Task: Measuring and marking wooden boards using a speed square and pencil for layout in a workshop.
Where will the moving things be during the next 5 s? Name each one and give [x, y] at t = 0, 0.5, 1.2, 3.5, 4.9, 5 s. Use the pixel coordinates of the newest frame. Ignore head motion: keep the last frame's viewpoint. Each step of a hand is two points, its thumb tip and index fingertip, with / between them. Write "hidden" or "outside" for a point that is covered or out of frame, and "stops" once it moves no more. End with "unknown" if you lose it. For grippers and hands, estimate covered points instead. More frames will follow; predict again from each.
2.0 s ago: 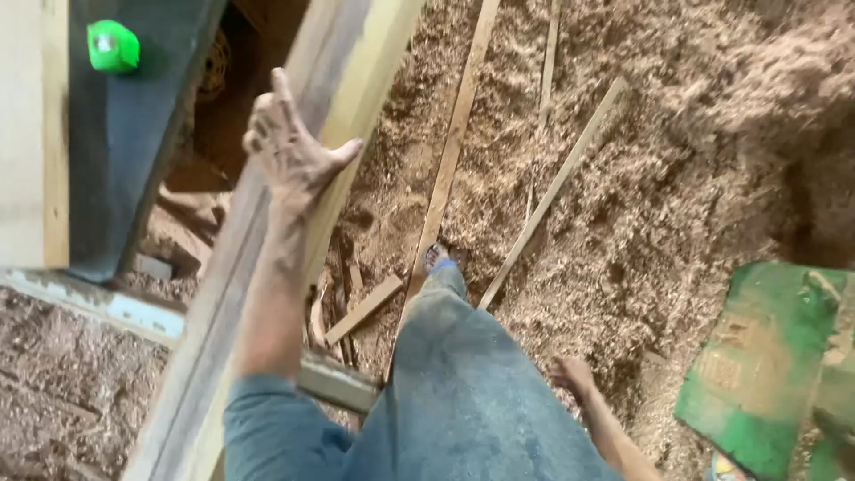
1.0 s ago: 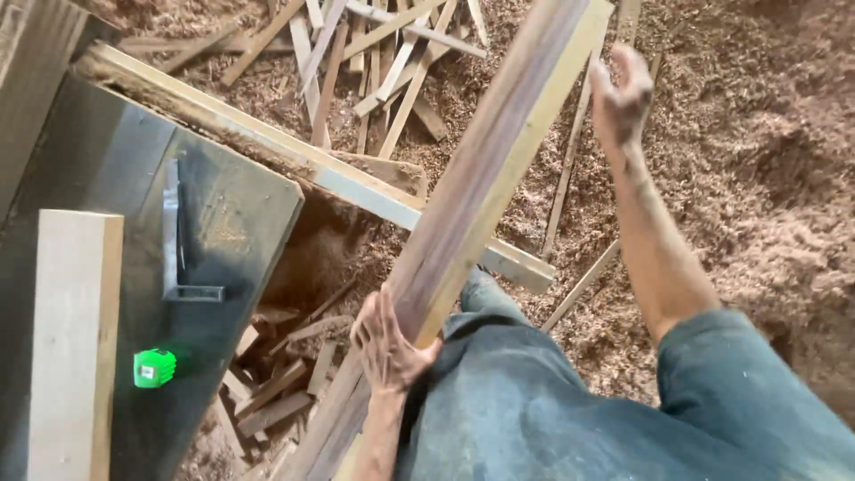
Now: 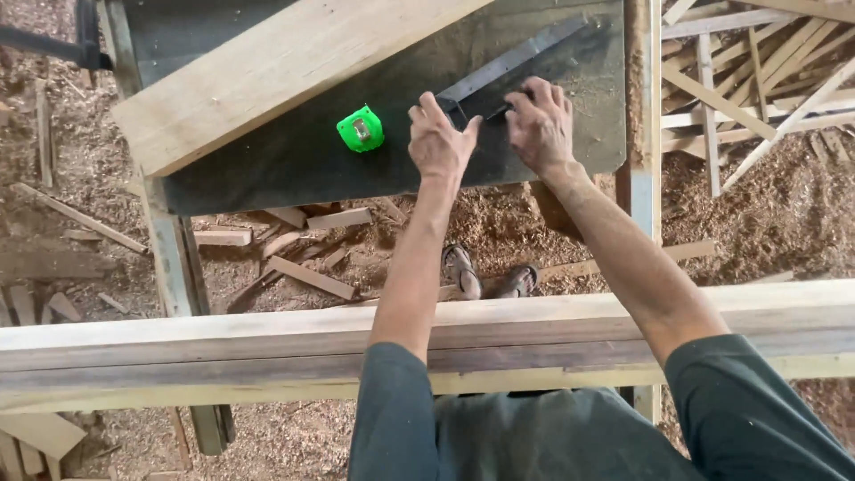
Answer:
metal try square with black handle: [497, 69] [518, 80] outside outside outside outside
black pen: [500, 111] [659, 156] outside [749, 449] outside outside
left hand: [479, 122]/[432, 99] [483, 115]/[465, 98] outside [842, 367]/outside [852, 375]/outside [847, 375]/outside
right hand: [511, 113]/[510, 100] [646, 156]/[645, 155] outside [734, 440]/[732, 441] outside outside

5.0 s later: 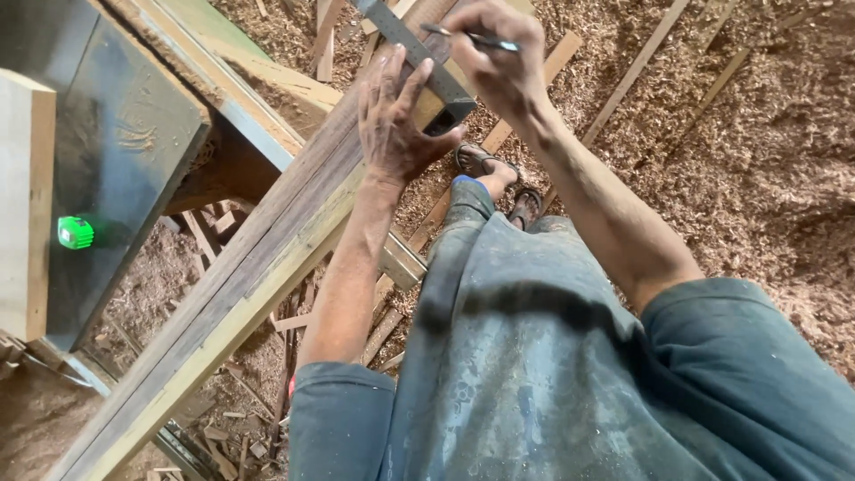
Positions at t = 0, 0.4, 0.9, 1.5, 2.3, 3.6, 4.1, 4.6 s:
metal try square with black handle: [415, 56] [427, 63] [405, 40] [405, 42] outside outside outside outside
black pen: [474, 37] [468, 53] outside outside outside outside [622, 42] [692, 166]
left hand: [463, 129]/[426, 57] [464, 127]/[429, 60] [460, 130]/[422, 62] [463, 130]/[423, 55] [523, 85]/[483, 3] [522, 81]/[485, 3] [505, 80]/[483, 2] [504, 74]/outside
right hand: [464, 38]/[449, 37] [455, 51]/[453, 61] unknown

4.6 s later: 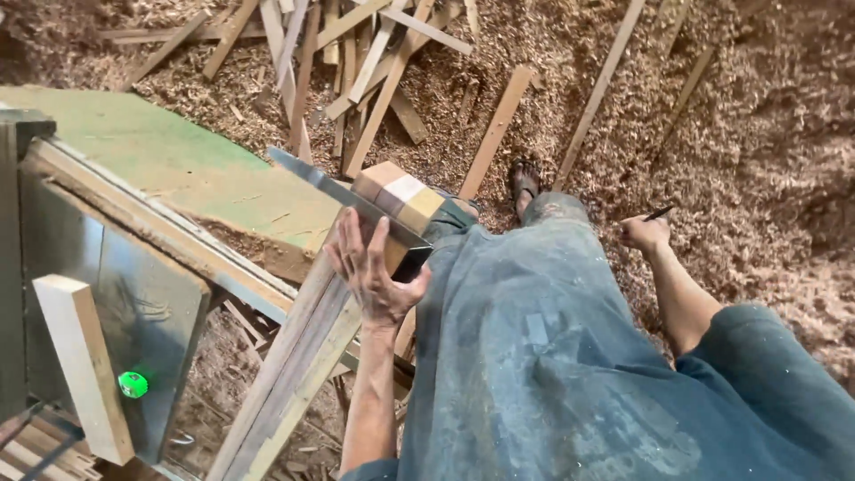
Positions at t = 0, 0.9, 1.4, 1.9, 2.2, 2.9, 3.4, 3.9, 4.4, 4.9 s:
metal try square with black handle: [363, 207] [291, 437] outside outside outside outside outside outside outside outside
black pen: [652, 216] [575, 144] [454, 363] [437, 339] [424, 340] [328, 449] outside outside outside outside
left hand: [421, 257]/[384, 214] outside outside outside outside outside outside outside outside outside
right hand: [620, 224]/[620, 226] [563, 170]/[572, 173] [461, 370]/[464, 360] [446, 347]/[455, 335] [434, 353]/[442, 335] [326, 458]/[340, 446] outside outside outside outside

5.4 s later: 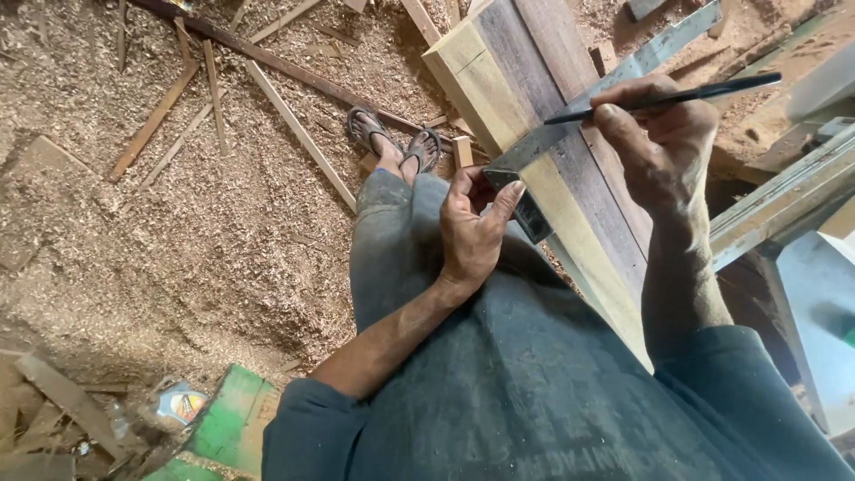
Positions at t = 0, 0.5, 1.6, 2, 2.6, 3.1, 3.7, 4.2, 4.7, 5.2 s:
metal try square with black handle: [568, 120] [567, 121] [566, 124] [565, 129] [559, 129] [572, 118] [503, 64] [500, 61] stops
black pen: [664, 99] [653, 95] [665, 94] [666, 93] [686, 69] [736, 13] [697, 40] [642, 5] outside outside
left hand: [519, 185]/[501, 175] [520, 185]/[501, 176] [520, 186]/[502, 178] [523, 185]/[503, 181] [521, 183]/[503, 181] [517, 183]/[498, 182] [476, 113]/[460, 107] stops
right hand: [598, 113]/[597, 100] [587, 114]/[586, 102] [597, 113]/[596, 105] [595, 111]/[593, 107] [626, 83]/[621, 80] [785, 32]/[751, 12] [657, 37]/[660, 36] [589, 15]/[588, 7] [567, 6]/outside outside

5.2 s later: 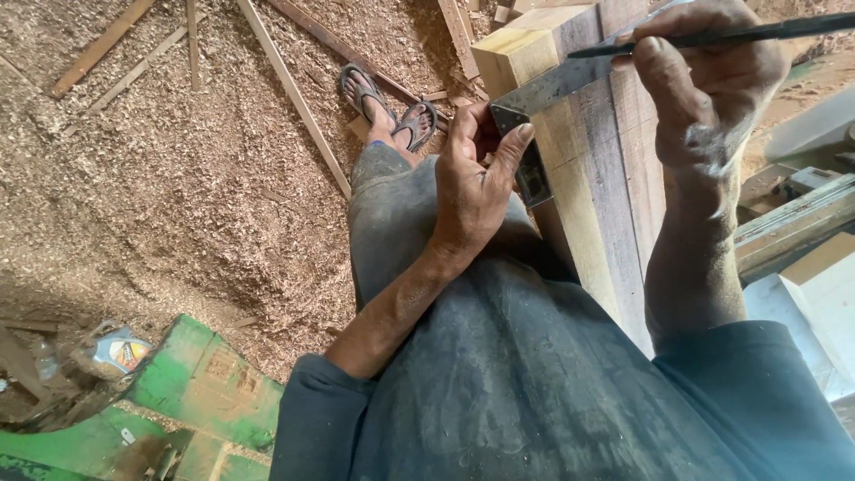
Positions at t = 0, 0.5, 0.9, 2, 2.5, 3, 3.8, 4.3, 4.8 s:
metal try square with black handle: [558, 83] [561, 78] [563, 75] [587, 62] [578, 67] outside outside outside outside
black pen: [713, 37] [720, 25] [720, 22] outside outside [831, 158] [614, 139] [449, 124] [450, 121]
left hand: [525, 131]/[508, 117] [528, 126]/[508, 114] [527, 127]/[506, 119] [528, 121]/[504, 120] [520, 125]/[493, 119] [381, 36]/[342, 5] outside outside outside
right hand: [639, 36]/[646, 27] [637, 29]/[640, 25] [637, 30]/[645, 22] outside [677, 3]/[674, 1] [821, 197]/[824, 186] [377, 180]/[365, 177] [449, 117]/[512, 83] [445, 117]/[514, 82]

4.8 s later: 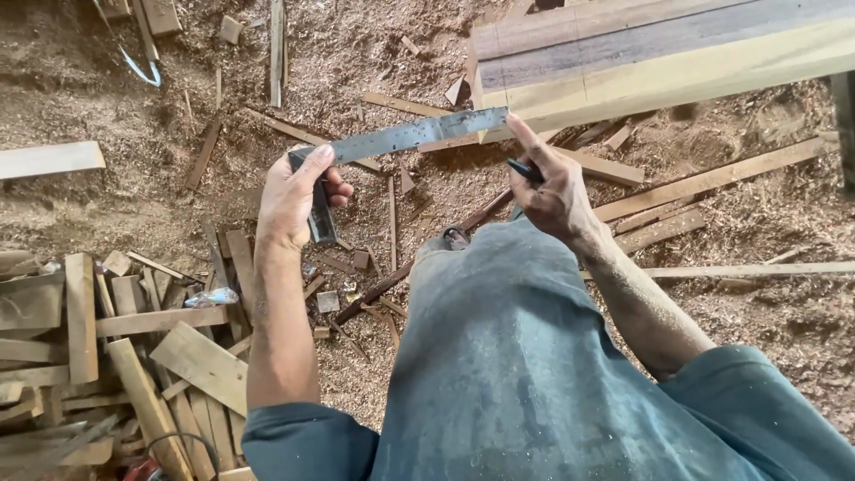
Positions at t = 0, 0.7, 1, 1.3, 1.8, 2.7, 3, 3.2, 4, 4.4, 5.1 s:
metal try square with black handle: [385, 142] [385, 129] [338, 29] [668, 135] outside outside outside outside outside outside hidden
black pen: [525, 170] [529, 169] [531, 197] hidden hidden outside outside outside outside outside hidden
left hand: [327, 147]/[325, 161] [324, 138]/[321, 152] [338, 156]/[320, 148] [566, 316]/[540, 247] [839, 283]/[836, 234] outside outside outside outside unknown
right hand: [521, 172]/[514, 119] [523, 172]/[515, 124] [500, 210]/[493, 198] [531, 212]/[521, 214] [651, 278]/[642, 269] outside outside outside outside outside outside

